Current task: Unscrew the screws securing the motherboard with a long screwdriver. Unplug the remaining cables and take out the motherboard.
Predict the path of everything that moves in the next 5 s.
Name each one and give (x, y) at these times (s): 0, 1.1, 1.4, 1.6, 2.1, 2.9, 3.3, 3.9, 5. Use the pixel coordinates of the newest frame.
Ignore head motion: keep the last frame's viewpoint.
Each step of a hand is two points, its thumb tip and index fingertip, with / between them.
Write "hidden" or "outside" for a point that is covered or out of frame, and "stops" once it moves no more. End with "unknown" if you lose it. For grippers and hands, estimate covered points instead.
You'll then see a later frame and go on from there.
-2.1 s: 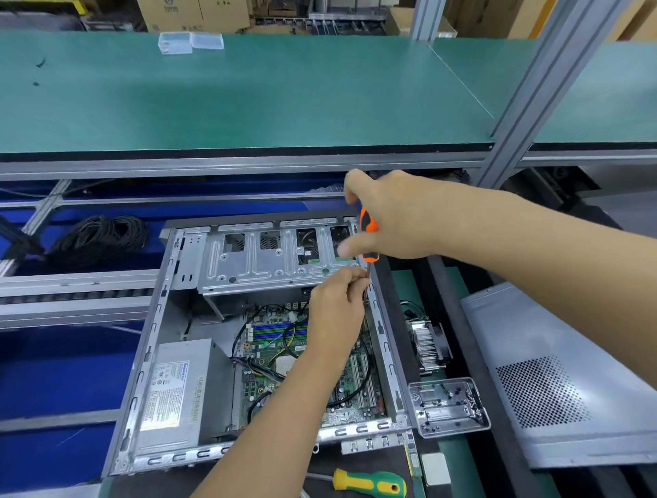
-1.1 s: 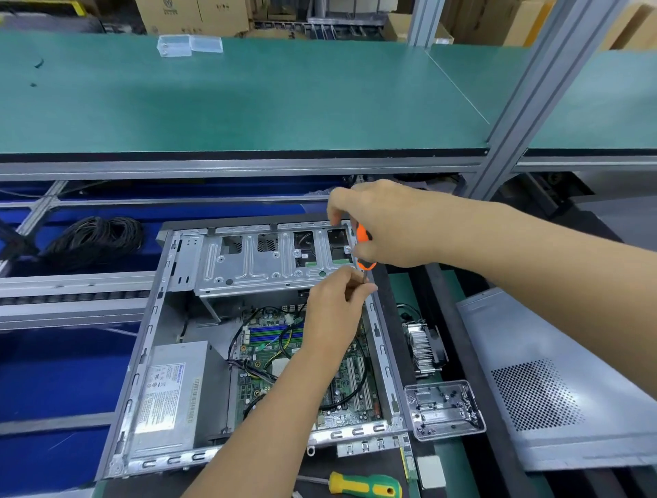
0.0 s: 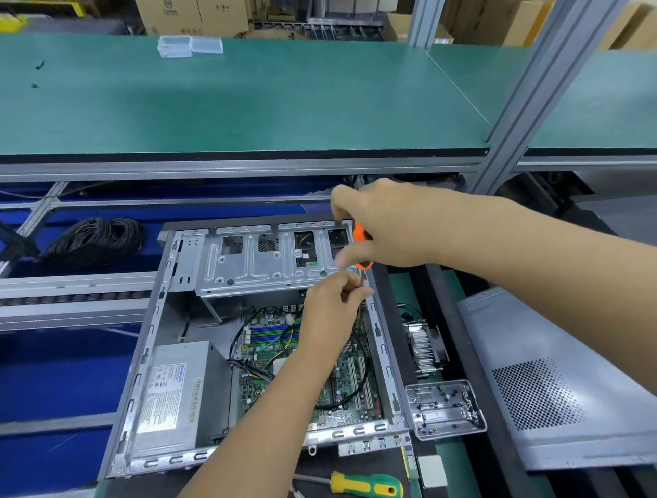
long orange-handled screwdriver: (363, 254) (370, 260) (371, 260) (367, 249) (394, 228) (470, 274) (429, 395) (428, 470) outside
left hand: (369, 288)/(365, 293) (377, 285)/(367, 290) (370, 289)/(371, 292) (377, 289)/(363, 294) (341, 327)/(345, 315) (283, 305)/(290, 303) (235, 325)/(247, 336) (201, 364)/(203, 377) (177, 466)/(208, 490)
right hand: (335, 257)/(351, 218) (346, 244)/(367, 214) (347, 244)/(365, 211) (346, 250)/(360, 218) (393, 189)/(407, 177) (504, 247)/(517, 269) (452, 428)/(473, 428) (453, 497)/(457, 491) outside

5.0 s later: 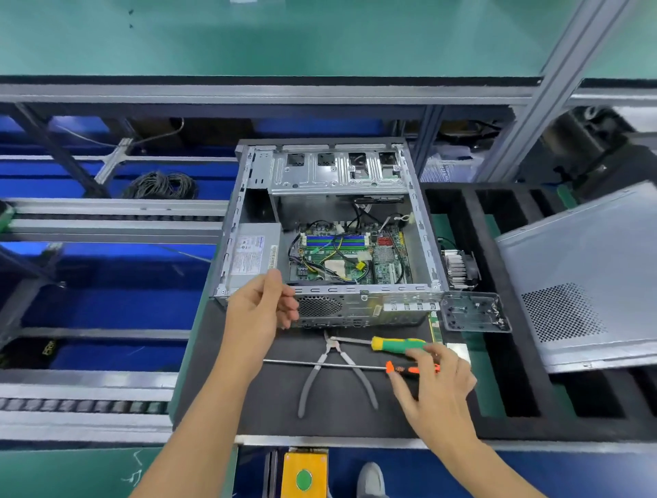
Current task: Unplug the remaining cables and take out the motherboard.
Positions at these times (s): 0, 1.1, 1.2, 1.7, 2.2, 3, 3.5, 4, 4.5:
multicolored power cable bundle: (316, 267) (332, 269) (332, 271) (333, 270) (331, 272) (339, 262) (336, 259) (336, 271) (337, 267)
left hand: (275, 268)/(293, 293) (329, 291)/(323, 277) (317, 281)/(322, 276) (331, 280)/(317, 285) (311, 276)/(316, 260) (326, 259)/(322, 250) (338, 261)/(325, 256) (328, 252)/(318, 244) (322, 234)/(317, 230)
right hand: (394, 374)/(409, 356) (355, 289)/(339, 287) (357, 296)/(346, 297) (340, 276)/(360, 287) (338, 302)/(363, 296) (338, 293)/(371, 301) (342, 262)/(348, 259) (367, 254)/(377, 244) (372, 264)/(371, 249)

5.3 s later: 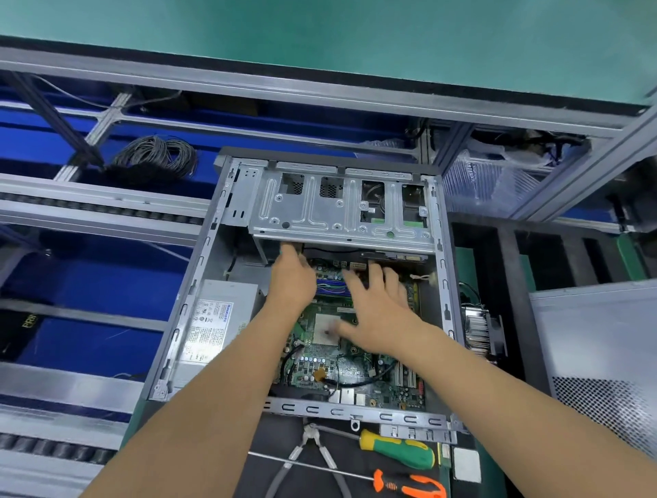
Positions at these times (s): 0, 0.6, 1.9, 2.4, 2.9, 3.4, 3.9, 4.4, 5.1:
green motherboard: (349, 337) (349, 337) (348, 331) (346, 328) (348, 317) (345, 316) (345, 312) (336, 322) (349, 318)
multicolored power cable bundle: (305, 262) (331, 304) (310, 300) (310, 300) (310, 300) (310, 300) (310, 300) (293, 298) (314, 292)
left hand: (298, 258)/(298, 258) (300, 312)/(318, 305) (296, 347)/(303, 334) (290, 342)/(298, 333) (288, 340)/(297, 332) (289, 338)/(300, 332) (293, 338)/(298, 319) (284, 338)/(285, 322) (296, 349)/(292, 331)
right hand: (329, 316)/(346, 268) (294, 354)/(300, 345) (316, 381)/(357, 354) (309, 369)/(354, 351) (320, 364)/(357, 333) (325, 350)/(353, 346) (323, 343)/(329, 321) (303, 336)/(307, 338) (335, 373)/(351, 363)

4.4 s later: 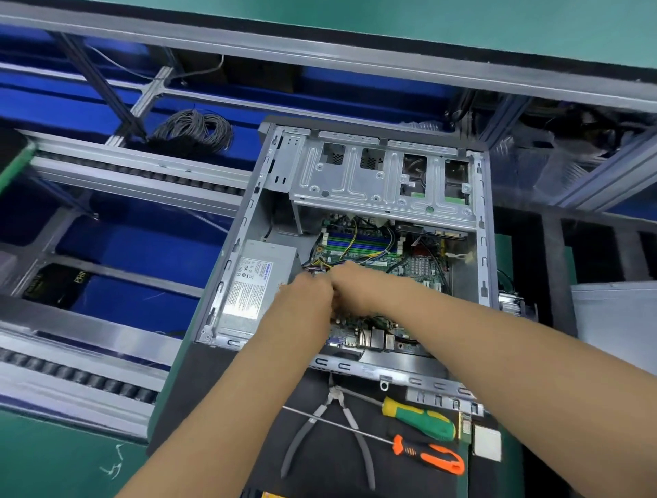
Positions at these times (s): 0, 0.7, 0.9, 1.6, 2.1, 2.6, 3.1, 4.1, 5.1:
green motherboard: (372, 287) (379, 289) (379, 287) (379, 291) (380, 286) (381, 288) (380, 287) (379, 259) (383, 266)
multicolored power cable bundle: (328, 264) (346, 263) (346, 263) (345, 264) (345, 264) (349, 263) (348, 261) (322, 240) (322, 240)
left hand: (317, 302)/(319, 287) (325, 316)/(322, 300) (331, 320)/(321, 305) (322, 285)/(323, 283) (312, 291)/(319, 282) (313, 295)/(320, 289) (317, 287)/(327, 288) (307, 303)/(326, 285) (332, 307)/(332, 279)
right hand: (334, 303)/(338, 305) (362, 341)/(379, 333) (371, 334)/(380, 321) (376, 330)/(379, 321) (367, 328)/(361, 321) (367, 354)/(399, 346) (345, 330)/(380, 300) (352, 278)/(381, 277) (360, 270)/(395, 288)

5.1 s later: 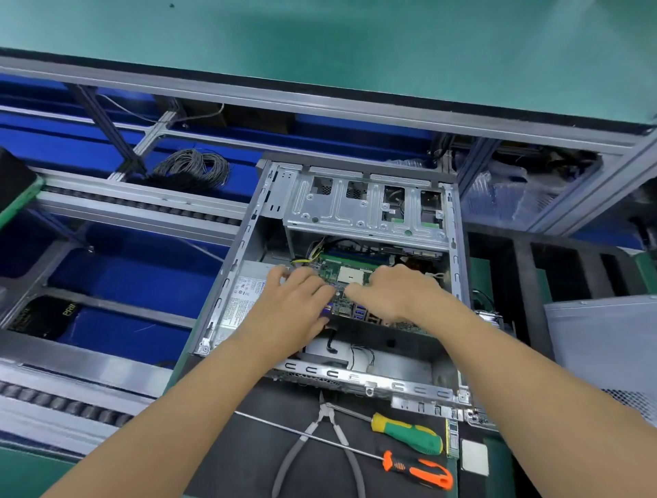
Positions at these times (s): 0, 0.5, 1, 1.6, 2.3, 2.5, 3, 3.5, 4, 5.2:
green motherboard: (368, 282) (365, 295) (372, 284) (371, 296) (371, 295) (371, 299) (367, 301) (368, 297) (369, 321) (439, 254)
left hand: (322, 321)/(322, 295) (334, 323)/(323, 308) (347, 339)/(368, 292) (353, 332)/(374, 306) (356, 325)/(382, 301) (357, 332)/(384, 315) (355, 332)/(381, 308) (354, 338)/(378, 318) (362, 341)/(387, 301) (317, 270)/(317, 261)
right hand: (347, 286)/(379, 302) (341, 314)/(368, 315) (350, 296)/(380, 312) (395, 297)/(399, 290) (384, 284)/(391, 278) (416, 285)/(404, 274) (374, 274)/(374, 296) (348, 327)/(354, 309) (372, 289)/(376, 309) (469, 130)/(442, 183)

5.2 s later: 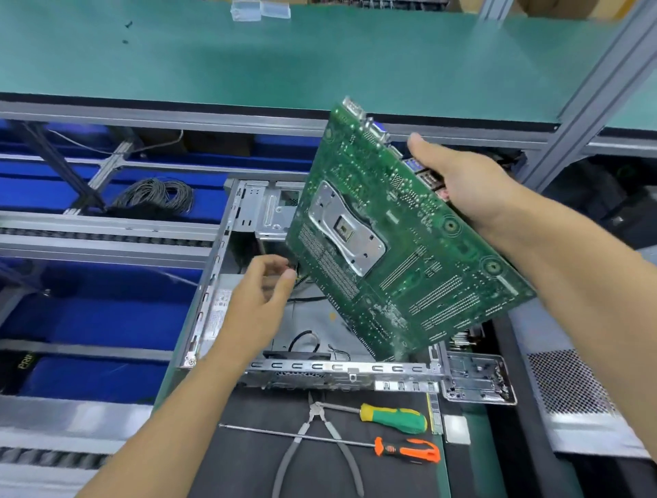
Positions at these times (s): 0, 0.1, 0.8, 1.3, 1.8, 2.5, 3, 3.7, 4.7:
green motherboard: (395, 241) (416, 234) (576, 292) outside (638, 329) (571, 333) (572, 334) (614, 330) (581, 366)
left hand: (292, 272)/(292, 264) (301, 280)/(303, 275) (381, 297)/(388, 294) (464, 288)/(475, 286) (473, 292)/(483, 290) (465, 292)/(477, 291) (469, 293)/(481, 292) (478, 300)/(491, 301) (270, 385)/(178, 333)
right hand: (404, 137)/(390, 181) (436, 124)/(427, 168) outside/(654, 229) outside outside/(654, 299) (583, 278)/(565, 316) (590, 292)/(577, 303) (536, 303)/(561, 278) (406, 372)/(445, 325)

